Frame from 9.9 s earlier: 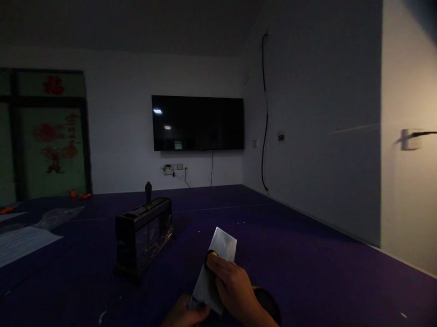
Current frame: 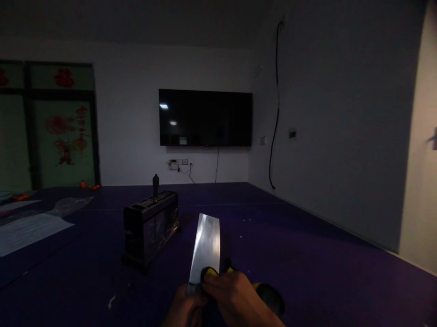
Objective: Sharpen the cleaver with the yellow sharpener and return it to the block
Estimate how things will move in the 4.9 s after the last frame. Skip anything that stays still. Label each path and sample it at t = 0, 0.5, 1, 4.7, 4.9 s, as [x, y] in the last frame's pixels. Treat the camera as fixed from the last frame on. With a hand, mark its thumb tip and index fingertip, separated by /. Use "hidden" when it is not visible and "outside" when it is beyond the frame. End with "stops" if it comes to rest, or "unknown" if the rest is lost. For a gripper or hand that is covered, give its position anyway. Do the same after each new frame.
steel cleaver: [206, 252] [210, 252] [210, 252] [201, 249] [197, 241]
yellow and black sharpener: [210, 274] [208, 274] [206, 274] [217, 269] [225, 261]
left hand: [207, 292]/[200, 307] [212, 297]/[202, 311] [211, 296]/[200, 314] [203, 285]/[197, 295] [203, 281]/[196, 296]

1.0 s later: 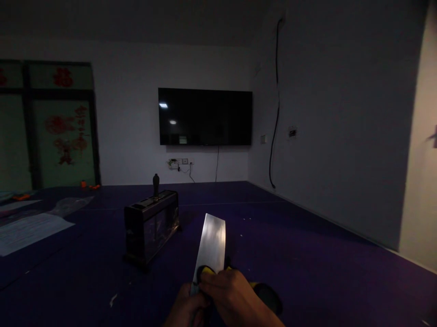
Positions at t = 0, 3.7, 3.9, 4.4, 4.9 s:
steel cleaver: [211, 251] [201, 247] [197, 240] [184, 182] [157, 169]
yellow and black sharpener: [207, 272] [218, 268] [226, 260] stops
left hand: [211, 294]/[201, 312] [203, 283]/[198, 293] [203, 279]/[197, 294] [161, 199]/[157, 198] [132, 162]/[131, 156]
right hand: [207, 297]/[205, 303] [225, 289]/[212, 284] [231, 279]/[217, 270] [233, 272]/[220, 264] [232, 274]/[222, 273]

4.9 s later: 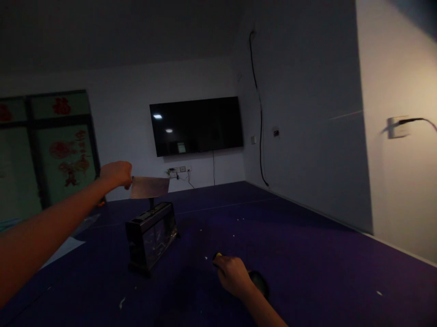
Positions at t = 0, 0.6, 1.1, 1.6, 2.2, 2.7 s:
steel cleaver: [149, 187] [141, 200] [143, 200] [151, 200] [159, 201] [163, 208]
left hand: [127, 185]/[126, 180] [117, 193]/[122, 189] [126, 183]/[129, 186] unknown
right hand: [221, 271]/[213, 271] [221, 271]/[211, 266] [221, 271]/[211, 267] [220, 275]/[211, 272] [219, 278]/[211, 276] [218, 280]/[210, 279]

